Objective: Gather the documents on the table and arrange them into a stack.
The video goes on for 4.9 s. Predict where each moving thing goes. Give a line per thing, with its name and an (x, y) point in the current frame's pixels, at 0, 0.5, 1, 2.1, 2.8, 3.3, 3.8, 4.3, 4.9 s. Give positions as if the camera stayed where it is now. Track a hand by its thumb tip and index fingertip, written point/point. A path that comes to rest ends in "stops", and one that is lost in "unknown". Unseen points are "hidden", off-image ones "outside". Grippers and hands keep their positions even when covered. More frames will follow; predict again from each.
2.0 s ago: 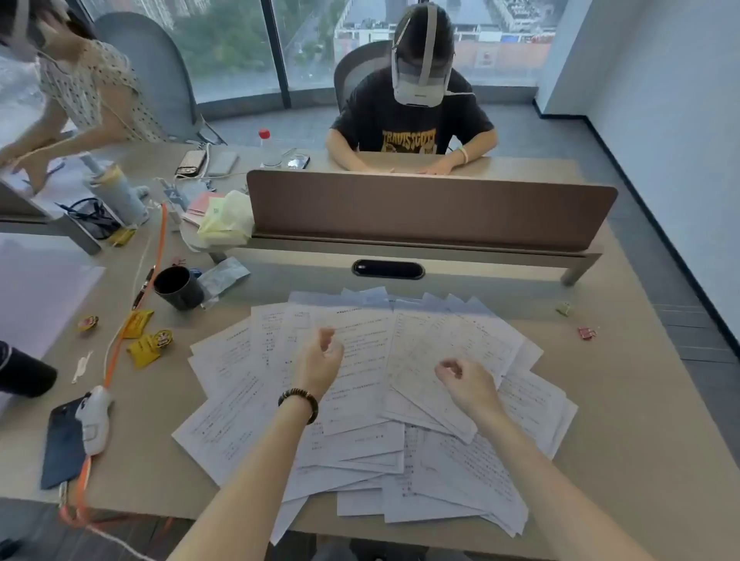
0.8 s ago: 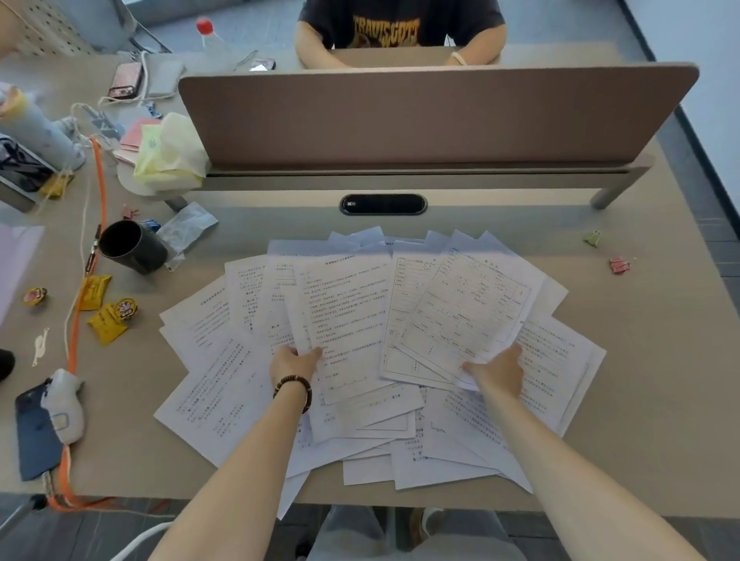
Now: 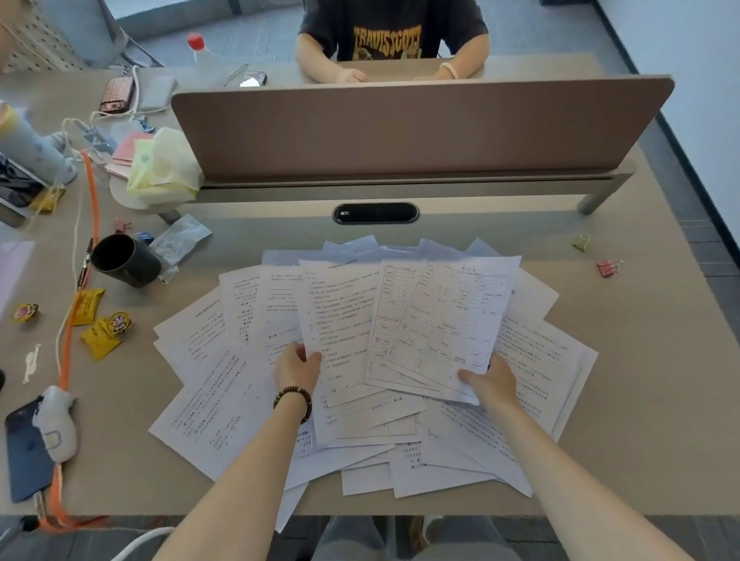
stack of printed documents: (345, 341) (344, 338) (371, 346) (366, 333) (380, 303) (380, 321) (373, 387) (365, 414) (368, 388)
printed table form sheets: (445, 326) (413, 333) (388, 338) hidden hidden hidden hidden hidden hidden
left hand: (318, 354)/(311, 358) (333, 345)/(329, 338) (339, 336)/(335, 330) (344, 325)/(348, 324) (348, 307)/(346, 300) (349, 338)/(349, 325) (336, 383)/(338, 381) (337, 401)/(339, 378) (331, 383)/(340, 380)
right hand: (457, 373)/(465, 353) (449, 358)/(452, 347) (431, 347)/(426, 364) (406, 327)/(403, 324) (430, 314)/(427, 303) (436, 325)/(429, 315) (426, 387)/(422, 383) (421, 391)/(471, 368) (411, 367)/(425, 336)

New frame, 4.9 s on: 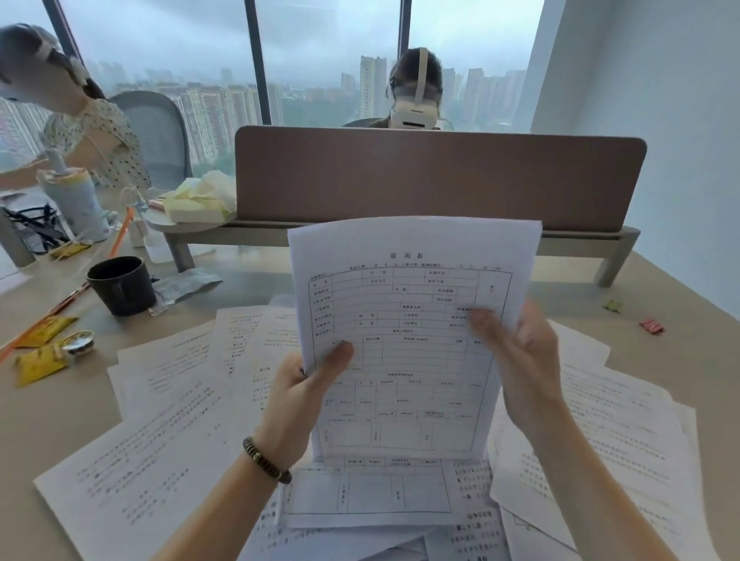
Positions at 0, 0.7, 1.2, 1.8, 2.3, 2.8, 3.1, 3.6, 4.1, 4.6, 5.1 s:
stack of printed documents: (407, 335) (427, 354) (388, 419) (392, 429) (394, 435) (389, 432) (383, 430) (374, 425) (369, 426) (386, 427) (387, 414)
dense text pages: (601, 451) (601, 451) (601, 451) (523, 424) (533, 434) (532, 408) (516, 415) (514, 476) (510, 477) (535, 408) (429, 394)
left hand: (351, 346)/(368, 327) (364, 353)/(374, 364) (350, 396)/(353, 403) (357, 401)/(364, 402) (356, 406)/(366, 406) (353, 407)/(363, 408) (354, 410)/(363, 409) (355, 409)/(364, 407) (355, 398)/(364, 405) (357, 399)/(366, 406) (336, 362)/(360, 370)
right hand: (465, 310)/(476, 289) (457, 355)/(459, 327) (464, 430)/(478, 404) (515, 415)/(544, 395) (558, 423)/(605, 388) (596, 410)/(597, 393) (576, 392)/(576, 399) (551, 419)/(552, 417) (543, 423)/(534, 422) (524, 315)/(508, 321) (480, 351)/(469, 361)

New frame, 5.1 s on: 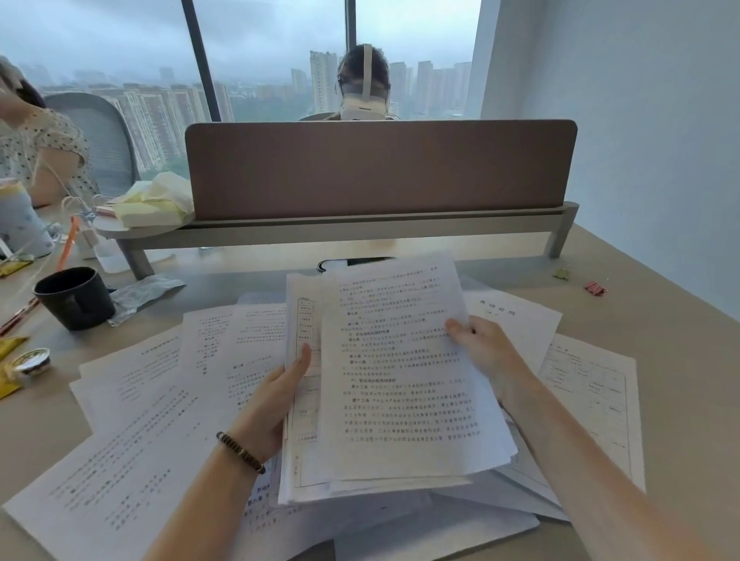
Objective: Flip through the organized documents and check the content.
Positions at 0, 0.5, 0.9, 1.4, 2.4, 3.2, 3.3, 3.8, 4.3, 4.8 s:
stack of printed documents: (364, 391) (378, 377) (377, 304) (376, 320) (375, 398) (372, 401) (371, 402) (373, 400) stops
dense text pages: (402, 370) (384, 378) hidden hidden hidden hidden hidden hidden hidden hidden
contract pages with title cover: (515, 324) (515, 324) (515, 324) (515, 324) (484, 343) (462, 333) (460, 336) (460, 337) (501, 371) (506, 372)
left hand: (310, 347)/(334, 353) (327, 376)/(338, 360) (334, 346)/(334, 321) (334, 359)/(331, 331) (333, 380)/(341, 399) stops
right hand: (445, 323)/(436, 334) (421, 345)/(421, 328) (442, 308)/(436, 295) (439, 334)/(437, 324) (469, 382)/(479, 367) (487, 360)/(494, 346) (494, 359)/(497, 373) (464, 366)/(477, 345) (543, 389)/(552, 385) (547, 387)/(558, 367)

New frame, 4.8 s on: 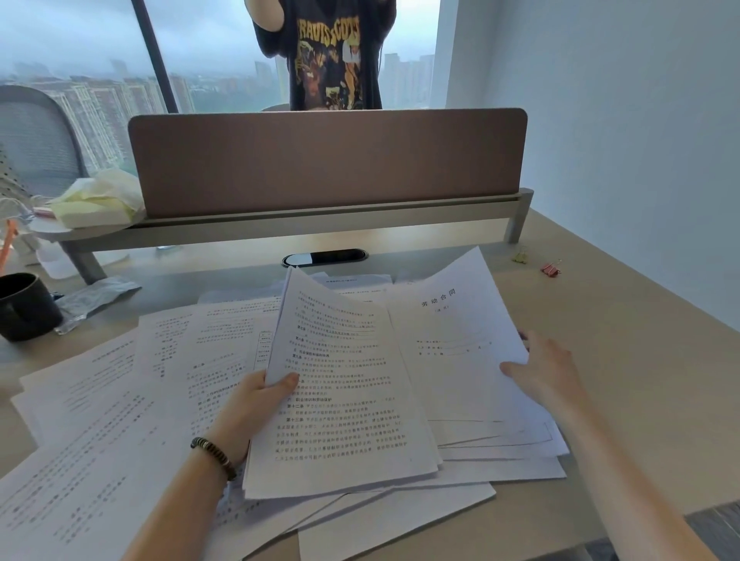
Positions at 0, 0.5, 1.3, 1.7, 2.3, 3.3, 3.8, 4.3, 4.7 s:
stack of printed documents: (341, 387) (342, 388) (322, 383) (343, 380) (331, 300) (339, 312) (324, 390) stops
contract pages with title cover: (462, 353) (456, 335) (372, 358) (347, 373) hidden hidden hidden hidden hidden
contract pages with title cover: hidden hidden (478, 395) (478, 395) (478, 395) (478, 395) (478, 395) (462, 384) (469, 382)
left hand: (296, 376)/(305, 386) (297, 375)/(307, 386) (281, 346)/(304, 358) (291, 376)/(297, 364) (284, 331)/(285, 330) (299, 344)/(304, 337) (286, 384)/(284, 400) (292, 384)/(287, 403) (293, 385)/(288, 405)
right hand: (503, 365)/(514, 346) (476, 308)/(472, 319) (421, 349)/(418, 314) (401, 360)/(389, 354) (401, 324)/(401, 321) (404, 329)/(406, 308) (430, 371)/(438, 368) (445, 362)/(475, 343) (478, 363)/(491, 336)

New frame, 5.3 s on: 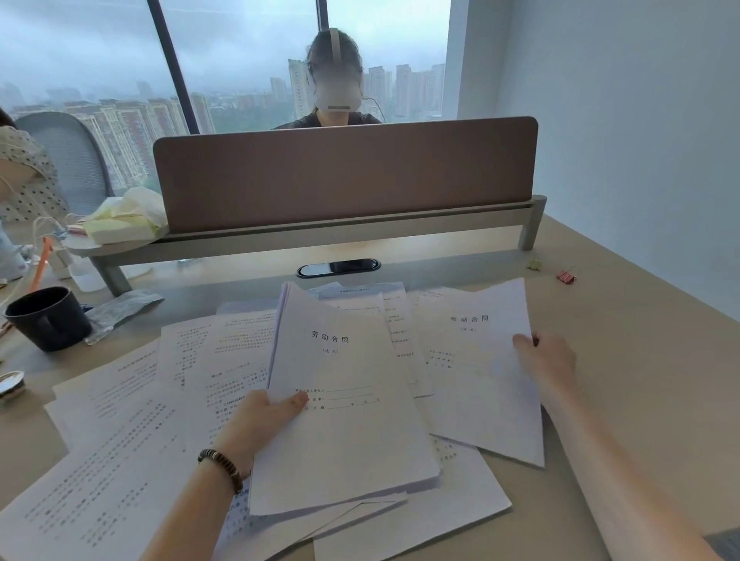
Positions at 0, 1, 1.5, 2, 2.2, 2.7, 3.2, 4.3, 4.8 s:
stack of printed documents: (341, 403) (343, 402) (342, 401) (324, 395) (315, 399) (307, 406) (300, 411) (317, 429) (343, 390)
contract pages with title cover: (480, 370) (463, 359) (444, 278) (406, 318) (381, 375) (342, 363) (349, 357) (360, 307) (318, 384)
left hand: (306, 395)/(303, 414) (307, 397)/(302, 414) (292, 387)/(301, 409) (276, 382)/(287, 395) (276, 389)/(285, 405) (280, 389)/(288, 407) (279, 388)/(286, 409) (284, 383)/(292, 399) (284, 365)/(301, 370)
right hand: (519, 335)/(520, 354) (472, 323)/(496, 306) (478, 246)/(472, 244) (466, 299)/(461, 301) (434, 327)/(433, 333) (415, 336)/(425, 346) (418, 332)/(418, 339) (449, 255)/(441, 258) (404, 341)/(398, 346)

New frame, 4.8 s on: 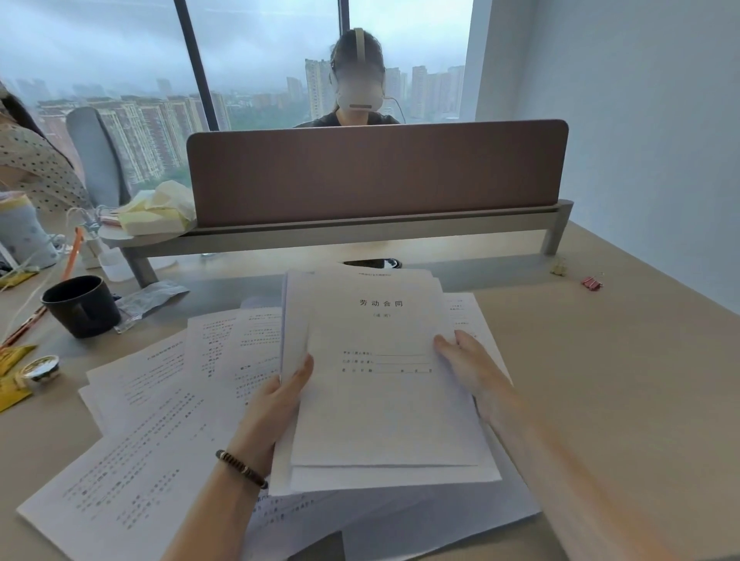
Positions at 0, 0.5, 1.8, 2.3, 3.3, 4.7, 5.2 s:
stack of printed documents: (370, 387) (376, 317) (380, 310) (377, 318) (351, 387) (359, 390) (356, 390)
contract pages with title cover: (387, 376) (383, 321) hidden hidden hidden hidden hidden
loose printed text sheets: (499, 474) (499, 474) (499, 474) (499, 474) (499, 474) (482, 418) (497, 412)
left hand: (314, 360)/(330, 365) (324, 353)/(333, 344) (337, 362)/(344, 340) (338, 363)/(344, 337) (304, 380)/(312, 399) (309, 383)/(317, 402) (309, 383)/(314, 401)
right hand: (431, 341)/(424, 346) (444, 332)/(431, 310) (458, 242)/(470, 142) (457, 231)/(434, 187) (436, 368)/(452, 360) (444, 375)/(443, 364) (475, 352)/(477, 358)

